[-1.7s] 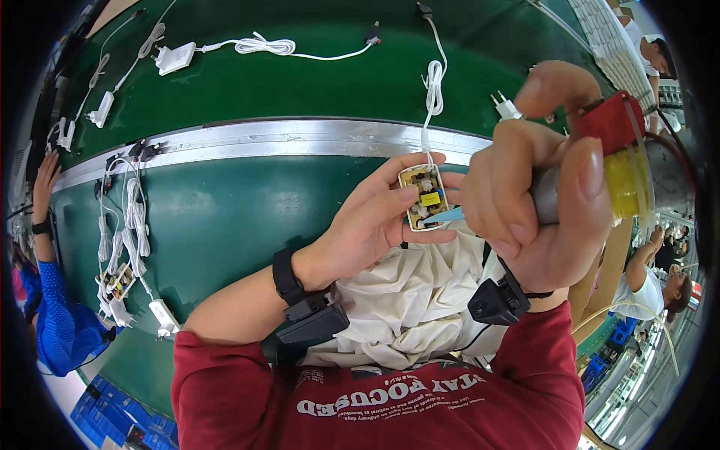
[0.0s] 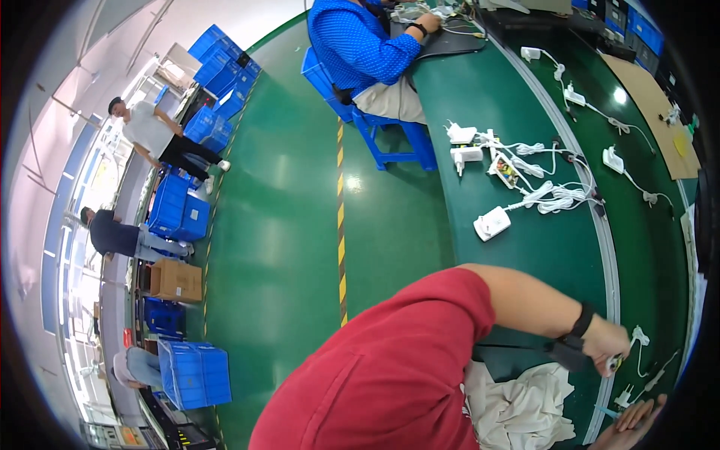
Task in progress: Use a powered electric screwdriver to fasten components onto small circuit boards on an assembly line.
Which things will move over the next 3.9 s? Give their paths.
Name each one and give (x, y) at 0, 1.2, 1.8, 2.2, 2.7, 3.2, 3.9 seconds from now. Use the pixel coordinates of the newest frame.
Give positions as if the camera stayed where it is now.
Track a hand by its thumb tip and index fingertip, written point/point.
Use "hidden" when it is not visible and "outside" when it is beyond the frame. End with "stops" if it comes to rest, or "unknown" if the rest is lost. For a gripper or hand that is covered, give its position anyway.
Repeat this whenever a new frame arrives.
white power adapter with cable: (614, 362) (652, 363) (651, 361) hidden hidden hidden hidden
white power adapter with cable: (613, 160) (613, 160) (613, 160) (613, 160) (630, 190) (601, 370) (598, 373)
left hand: (628, 359)/(622, 365) (624, 374)/(631, 372) (623, 368)/(630, 367) (657, 353)/(665, 349) (653, 219)/(657, 213) (631, 366)/(631, 367) (620, 372)/(629, 370)

